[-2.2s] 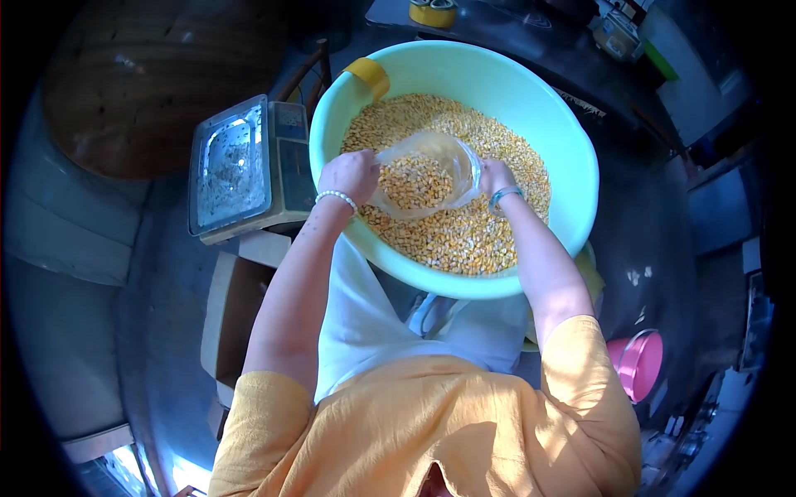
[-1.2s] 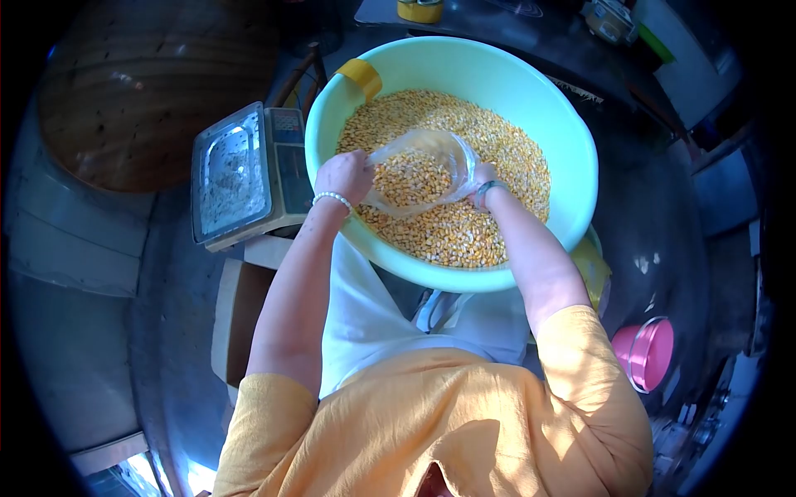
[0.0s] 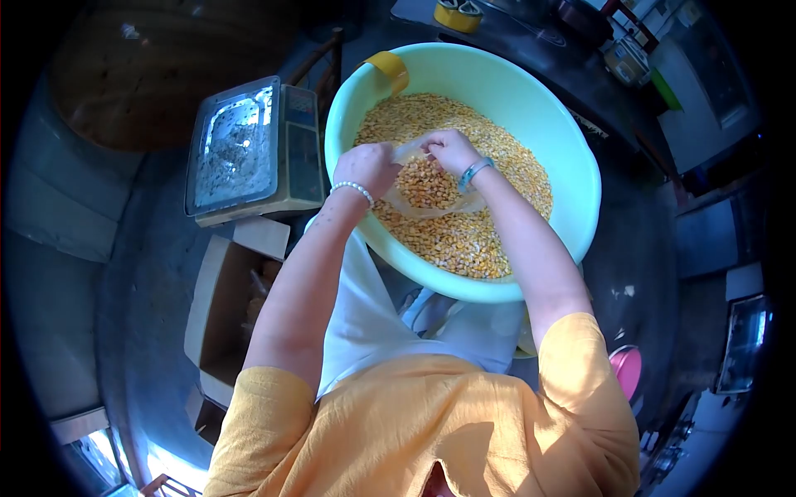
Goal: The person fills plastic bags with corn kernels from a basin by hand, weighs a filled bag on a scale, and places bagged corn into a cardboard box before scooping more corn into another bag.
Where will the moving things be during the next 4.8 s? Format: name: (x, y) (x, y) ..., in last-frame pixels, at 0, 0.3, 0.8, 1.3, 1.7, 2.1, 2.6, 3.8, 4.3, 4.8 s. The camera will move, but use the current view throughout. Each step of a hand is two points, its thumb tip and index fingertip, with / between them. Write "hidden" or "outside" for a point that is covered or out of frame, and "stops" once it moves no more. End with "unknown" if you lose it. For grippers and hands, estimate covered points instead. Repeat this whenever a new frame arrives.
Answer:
right hand: (425, 145)/(419, 147) (406, 214)/(409, 211) (492, 144)/(487, 139) (454, 192)/(459, 185) (458, 191)/(462, 193) (485, 158)/(485, 169) (401, 159)/(406, 164) (465, 185)/(468, 177) (457, 189)/(462, 190) (461, 187)/(465, 191)

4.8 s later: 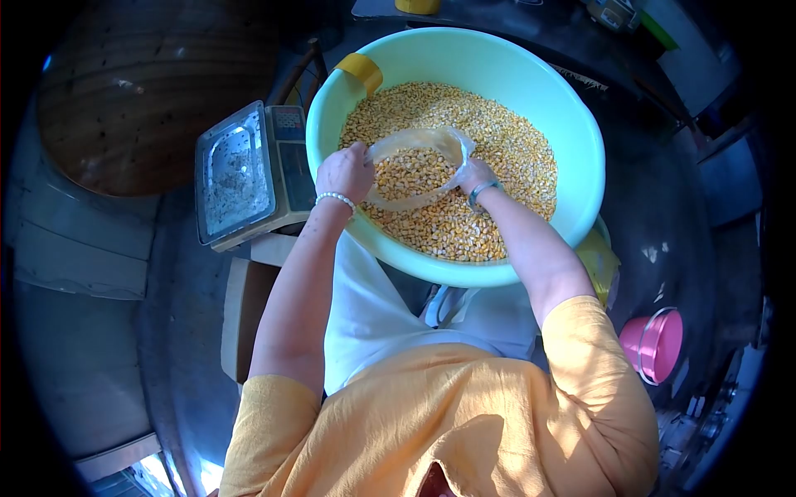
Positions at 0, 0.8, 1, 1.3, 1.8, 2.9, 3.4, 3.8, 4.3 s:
right hand: (454, 171)/(460, 173) (450, 180)/(455, 181) (451, 179)/(455, 180) (452, 174)/(455, 176) (454, 173)/(459, 176) (463, 160)/(468, 163) (400, 139)/(409, 141) (371, 154)/(367, 150) (446, 149)/(461, 124)

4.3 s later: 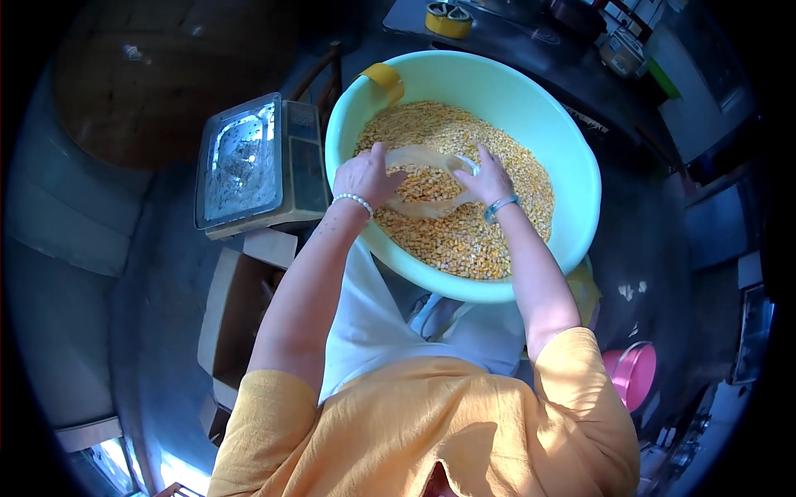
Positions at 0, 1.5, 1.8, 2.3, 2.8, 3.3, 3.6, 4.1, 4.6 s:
clear plastic bag of corn kernels: (428, 183) (279, 145) (245, 146) (237, 161) (236, 143) (236, 154) stops
left hand: (398, 171)/(382, 156) (212, 136)/(217, 138) (208, 162)/(212, 165) (196, 175)/(188, 165) (233, 150)/(226, 139) (495, 215)/(486, 202) (542, 284)/(506, 281) (570, 347)/(557, 325) (552, 332)/(556, 324)
right hand: (460, 170)/(476, 148) (279, 61)/(280, 71) (229, 79)/(233, 84) (227, 137)/(223, 138) (264, 127)/(249, 119) (367, 239)/(361, 194) (381, 224)/(385, 227) (407, 197)/(403, 198) (397, 210)/(395, 210)

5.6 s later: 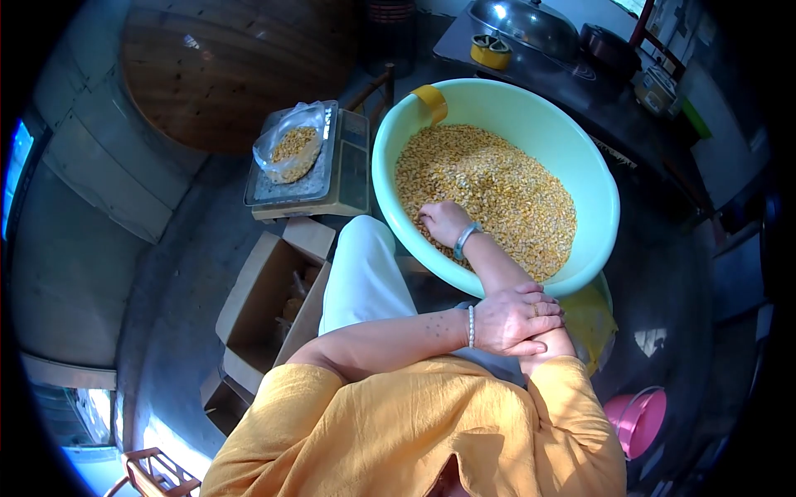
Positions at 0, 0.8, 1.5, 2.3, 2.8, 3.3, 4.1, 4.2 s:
left hand: (542, 344)/(560, 320) (540, 344)/(561, 319) (487, 295)/(505, 280) (309, 136)/(304, 128) (308, 139)/(302, 132) (299, 130)/(291, 135) (451, 171)/(439, 178) (459, 187)/(446, 191)
right hand: (422, 216)/(423, 218) (424, 218)/(423, 221) (422, 221)/(422, 221) (419, 211)/(416, 209) (419, 219)/(415, 216) (418, 219)/(415, 217) (462, 174)/(460, 173) (467, 173)/(465, 172)

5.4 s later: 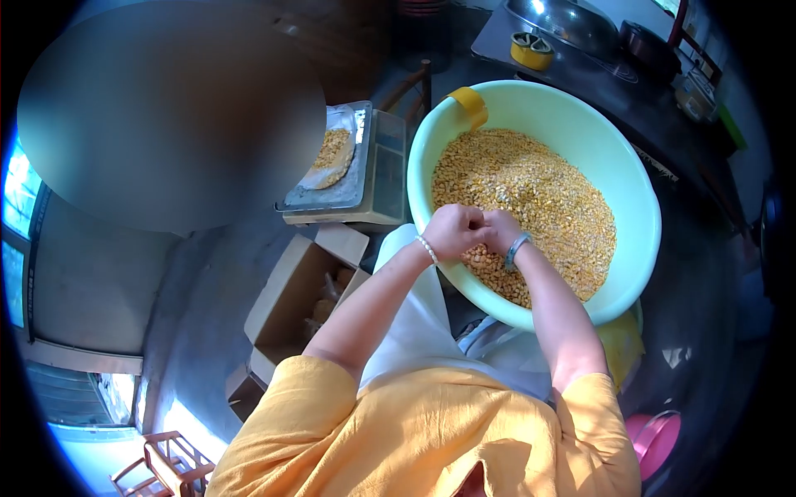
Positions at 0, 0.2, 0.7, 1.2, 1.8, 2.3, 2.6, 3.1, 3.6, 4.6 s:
clear plastic bag of corn kernels: (328, 153) (328, 153) (328, 153) (328, 153) (328, 151) (341, 149) (337, 153) (325, 152) (317, 155) (373, 103)
left hand: (490, 232)/(479, 231) (458, 194)/(452, 210) (301, 186)/(303, 194) (305, 172)/(308, 188) (310, 131)/(312, 134) (335, 108)/(340, 123) (325, 120)/(327, 126) (307, 106)/(305, 109) (280, 112)/(283, 116) (365, 24)/(358, 31)
right hand: (475, 229)/(476, 230) (475, 224)/(474, 230) (475, 224)/(472, 227) (475, 223)/(471, 227) (475, 224)/(471, 226) (475, 223)/(470, 226) (475, 223)/(471, 228) (476, 224)/(472, 227) (475, 226)/(473, 228) (519, 177)/(517, 176)

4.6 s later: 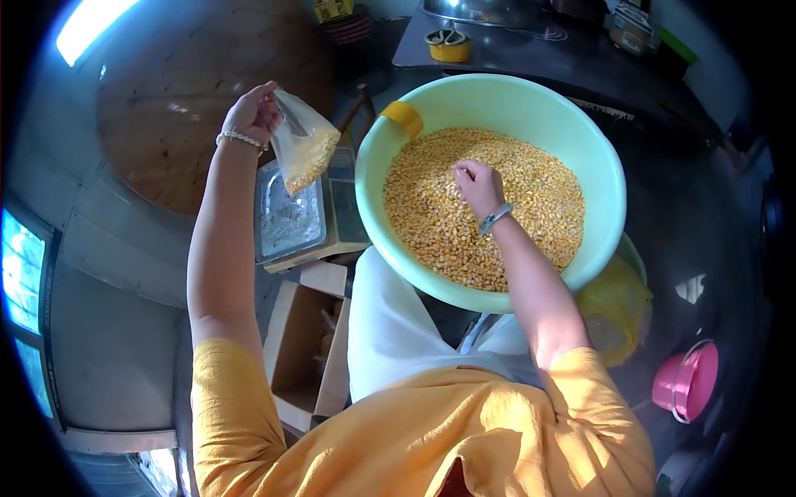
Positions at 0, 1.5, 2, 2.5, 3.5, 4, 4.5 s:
clear plastic bag of corn kernels: (305, 147) (439, 214) (442, 228) (444, 226) (448, 230) (445, 234) (445, 225)
left hand: (273, 81)/(268, 90) (405, 161)/(415, 170) (457, 180)/(446, 177) (462, 169)/(456, 152) (431, 193)/(440, 188) (440, 205)/(445, 209) (420, 196)/(417, 196)
right hand: (456, 171)/(454, 170) (456, 171)/(448, 177) (442, 200)/(440, 207) (440, 187)/(438, 192) (440, 201)/(436, 202) (442, 200)/(440, 196) (459, 191)/(463, 200)

